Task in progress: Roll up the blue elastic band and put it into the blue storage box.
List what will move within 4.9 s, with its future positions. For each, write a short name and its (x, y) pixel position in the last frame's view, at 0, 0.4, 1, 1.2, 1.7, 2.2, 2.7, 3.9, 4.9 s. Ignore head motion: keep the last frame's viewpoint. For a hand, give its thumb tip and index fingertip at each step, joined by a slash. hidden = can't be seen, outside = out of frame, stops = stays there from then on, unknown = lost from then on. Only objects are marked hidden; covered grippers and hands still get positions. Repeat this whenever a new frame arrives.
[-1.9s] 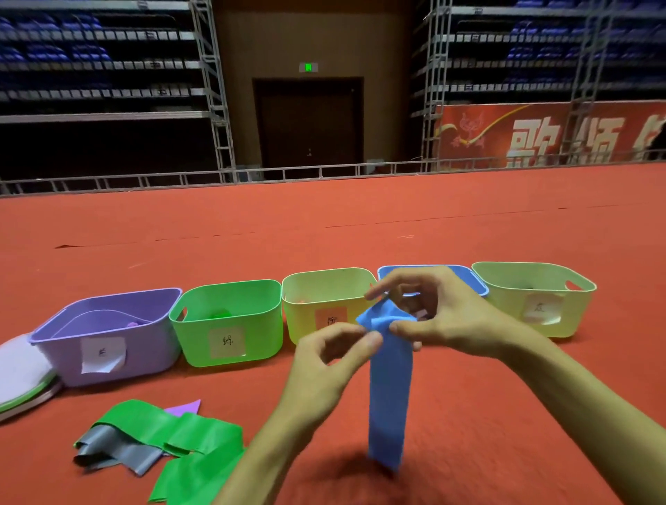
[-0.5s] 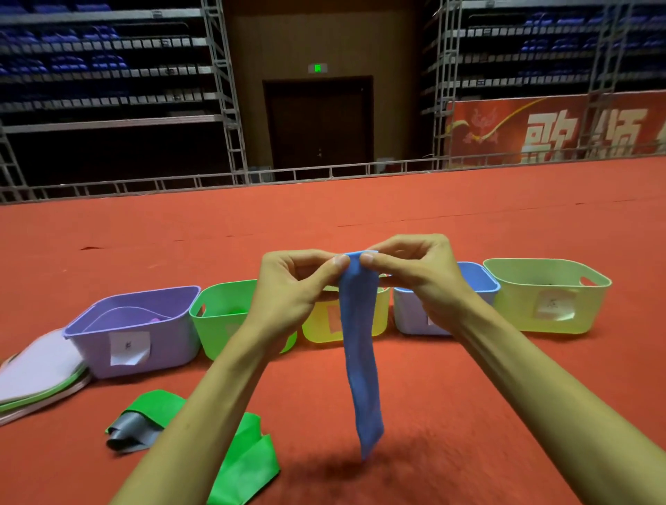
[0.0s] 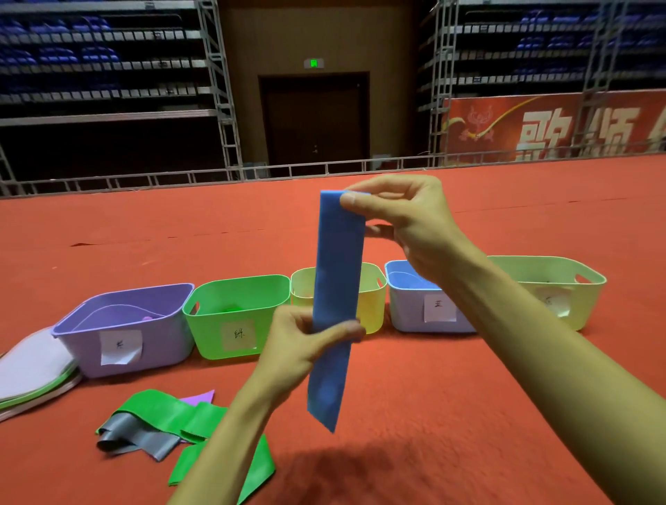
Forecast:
blue elastic band: (336, 304) (362, 260) (349, 295) (349, 302) (337, 310) (339, 318) (324, 326) (337, 317) (340, 333)
left hand: (365, 330)/(354, 334) (382, 445)/(387, 446) (333, 190)/(335, 186) (333, 193)/(338, 199) (327, 210)/(335, 214) (318, 230)/(325, 228) (325, 244)/(326, 239) (325, 241)/(325, 235) (326, 247)/(332, 247)
right hand: (345, 203)/(347, 200) (364, 148)/(366, 146) (346, 202)/(345, 193) (345, 201)/(342, 190) (340, 217)/(335, 207) (334, 227)/(334, 225) (332, 245)/(332, 238) (341, 239)/(340, 239) (337, 249)/(339, 247)

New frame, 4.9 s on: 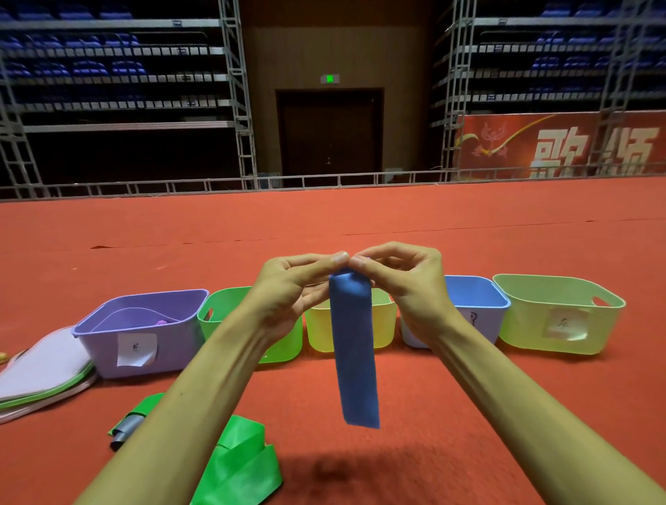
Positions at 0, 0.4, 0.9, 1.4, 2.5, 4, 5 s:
blue elastic band: (355, 346) (337, 349) (360, 345) (361, 337) (361, 336) (369, 340) (360, 320)
left hand: (345, 261)/(349, 260) (348, 271)/(349, 259) (353, 267)/(355, 267) (352, 281)/(352, 263) (353, 273)/(359, 279) (353, 292)/(353, 271) (357, 281)/(360, 277)
right hand: (354, 263)/(357, 261) (357, 265)/(360, 263) (365, 267)/(361, 262) (361, 268)/(358, 270) (367, 277)/(367, 269) (369, 279)/(365, 279) (374, 284)/(368, 274)

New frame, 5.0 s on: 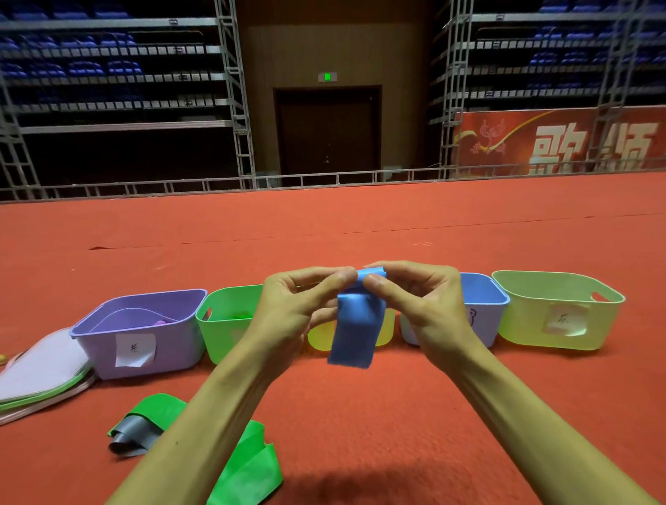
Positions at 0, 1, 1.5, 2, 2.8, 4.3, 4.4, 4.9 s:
blue elastic band: (358, 318) (360, 321) (362, 308) (364, 318) (364, 306) (371, 315) (375, 313) (394, 323)
left hand: (354, 278)/(358, 274) (357, 292)/(361, 280) (355, 270)/(366, 283) (359, 293)/(368, 280) (353, 295)/(358, 278) (375, 329)/(364, 311) (374, 319)/(375, 319) (389, 334)/(386, 320)
right hand: (371, 281)/(366, 272) (372, 284)/(363, 281) (377, 283)/(369, 272) (369, 281)/(366, 284) (378, 285)/(366, 274) (379, 314)/(368, 315) (380, 316)/(369, 312) (399, 335)/(394, 323)

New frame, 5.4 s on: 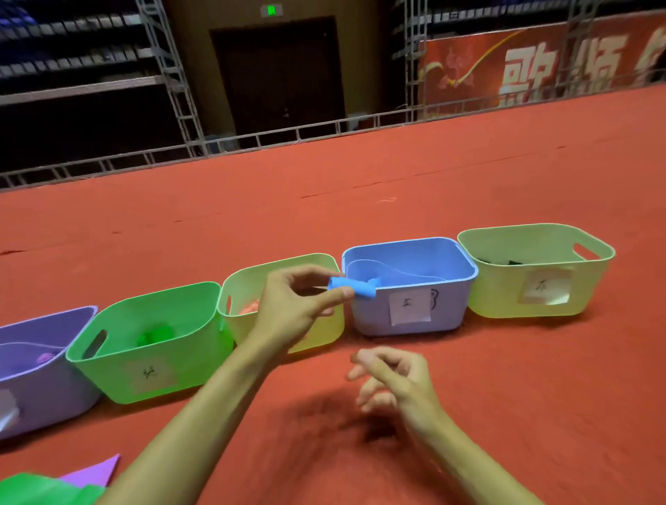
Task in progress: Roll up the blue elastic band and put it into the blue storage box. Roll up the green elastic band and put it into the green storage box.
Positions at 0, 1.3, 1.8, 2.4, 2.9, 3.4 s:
blue elastic band: (353, 287) hidden (388, 285) hidden hidden hidden

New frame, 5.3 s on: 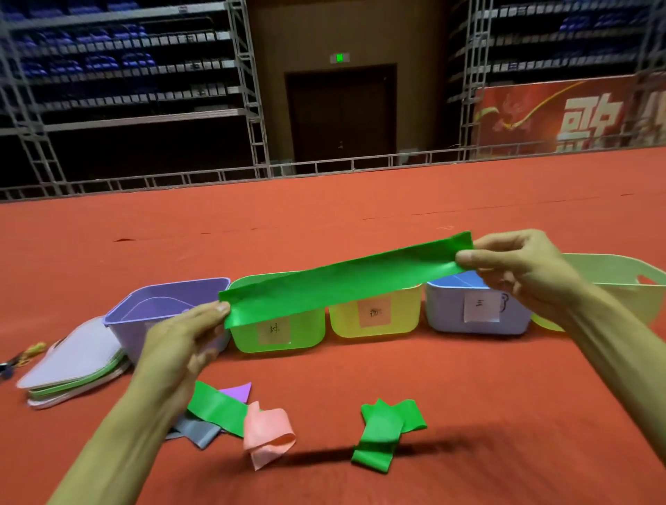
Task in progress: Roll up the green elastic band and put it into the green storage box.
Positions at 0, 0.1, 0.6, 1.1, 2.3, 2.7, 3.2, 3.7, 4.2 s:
green elastic band: (346, 282) (348, 284) (377, 303) (387, 336) (361, 343) (386, 364) (382, 350) (382, 339) (395, 345)
left hand: (224, 308)/(231, 303) (244, 317)/(246, 313) (336, 349)/(326, 329) (374, 235)/(380, 235) (372, 264)/(368, 242) (369, 246)/(378, 256) (381, 261)/(386, 251) (378, 263)/(382, 250) (382, 262)/(385, 255)
right hand: (466, 265)/(460, 263) (463, 254)/(455, 258) (370, 246)/(370, 246) (384, 245)/(386, 240) (369, 247)/(371, 250) (379, 251)/(382, 250) (395, 255)/(393, 253) (390, 252)/(389, 255) (399, 261)/(400, 250)

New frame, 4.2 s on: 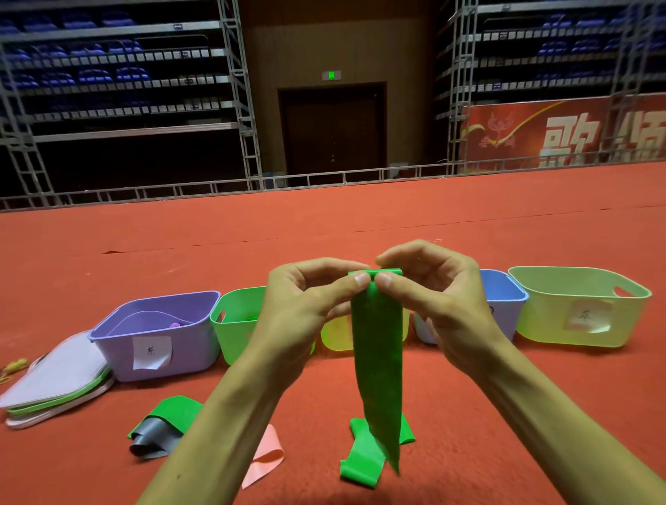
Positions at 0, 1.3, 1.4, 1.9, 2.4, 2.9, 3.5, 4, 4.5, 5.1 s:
green elastic band: (379, 359) (365, 375) (355, 371) (378, 360) (369, 354) (375, 363) (374, 364) (373, 349) (382, 354) (372, 337)
left hand: (365, 280)/(369, 272) (358, 279)/(364, 288) (356, 285)/(362, 283) (358, 301)/(357, 281) (356, 296)/(361, 285) (354, 284)/(361, 281) (368, 300)/(361, 276) (373, 304)/(371, 282) (368, 295)/(375, 284) (362, 301)/(362, 278)
right hand: (381, 279)/(383, 267) (375, 276)/(370, 278) (372, 280)/(367, 279) (366, 285)/(366, 289) (369, 293)/(371, 277) (372, 292)/(372, 282) (377, 289)/(368, 284) (382, 295)/(379, 268) (385, 293)/(379, 279) (379, 291)/(372, 279)

